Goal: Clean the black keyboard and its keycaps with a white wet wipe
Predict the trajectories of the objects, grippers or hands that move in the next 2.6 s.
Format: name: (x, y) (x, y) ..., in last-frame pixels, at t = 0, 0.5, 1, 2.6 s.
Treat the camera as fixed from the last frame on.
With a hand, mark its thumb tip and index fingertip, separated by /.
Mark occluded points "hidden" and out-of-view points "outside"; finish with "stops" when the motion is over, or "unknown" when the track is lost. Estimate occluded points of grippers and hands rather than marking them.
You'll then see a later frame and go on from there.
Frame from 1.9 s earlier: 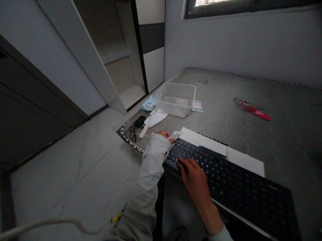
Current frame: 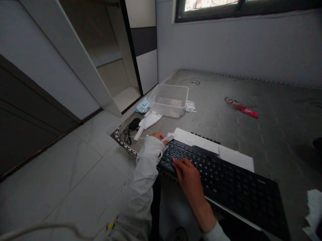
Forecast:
white wet wipe: (169, 137) (175, 148) (173, 148) hidden
left hand: (167, 143)/(163, 142) (175, 159)/(168, 152) (174, 158)/(166, 152) unknown

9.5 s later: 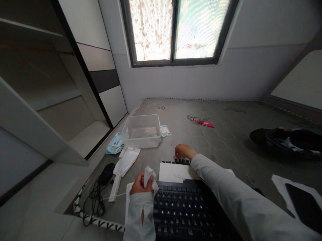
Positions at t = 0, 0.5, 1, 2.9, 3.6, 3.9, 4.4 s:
white wet wipe: hidden (149, 176) (148, 175) (197, 187) (209, 192) (210, 194) (222, 195)
right hand: (176, 157)/(177, 155) (174, 160)/(176, 158) (180, 152)/(180, 152) (209, 193)/(202, 182) (213, 196)/(201, 182) (214, 197)/(205, 185) (223, 192)/(214, 185)

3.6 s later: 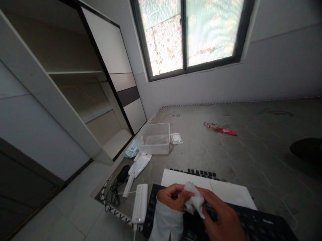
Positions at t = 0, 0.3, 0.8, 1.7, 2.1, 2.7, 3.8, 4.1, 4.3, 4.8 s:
white wet wipe: (194, 199) (193, 200) (204, 202) (192, 195) (193, 194) (196, 195) (175, 182) (170, 179) (168, 180) (161, 179)
black keycap: hidden hidden hidden hidden hidden hidden (200, 191) (193, 194) (187, 198) (172, 223)
left hand: (191, 190)/(190, 190) (191, 188)/(190, 190) (199, 193)/(199, 189) (191, 187)/(189, 189) (192, 188)/(189, 188) (197, 192)/(189, 189) unknown
right hand: (198, 203)/(190, 188) (196, 203)/(190, 191) (204, 200)/(198, 192) (198, 199)/(194, 194) (199, 200)/(194, 196) (201, 198)/(196, 192) (198, 195)/(194, 184) (193, 199)/(188, 190) (188, 203)/(182, 192) (176, 228)/(170, 220)

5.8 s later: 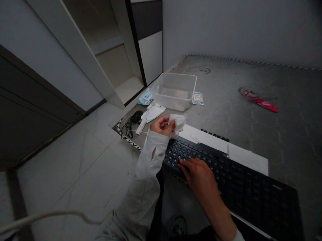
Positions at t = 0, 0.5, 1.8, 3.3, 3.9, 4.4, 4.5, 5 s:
white wet wipe: (178, 124) (182, 130) hidden (179, 150) (180, 154) stops
left hand: (179, 120)/(173, 120) (182, 126)/(179, 126) unknown

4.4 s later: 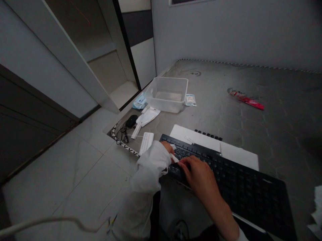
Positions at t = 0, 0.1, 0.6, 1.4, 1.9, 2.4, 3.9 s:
white wet wipe: (174, 156) (174, 156) (175, 156) (175, 156) (175, 156) hidden (162, 127)
right hand: (180, 163)/(178, 165) (181, 163)/(179, 165) (180, 162)/(178, 164) (179, 164)/(178, 165) (179, 163)/(178, 166) (179, 163)/(179, 166) (196, 126)/(198, 125)

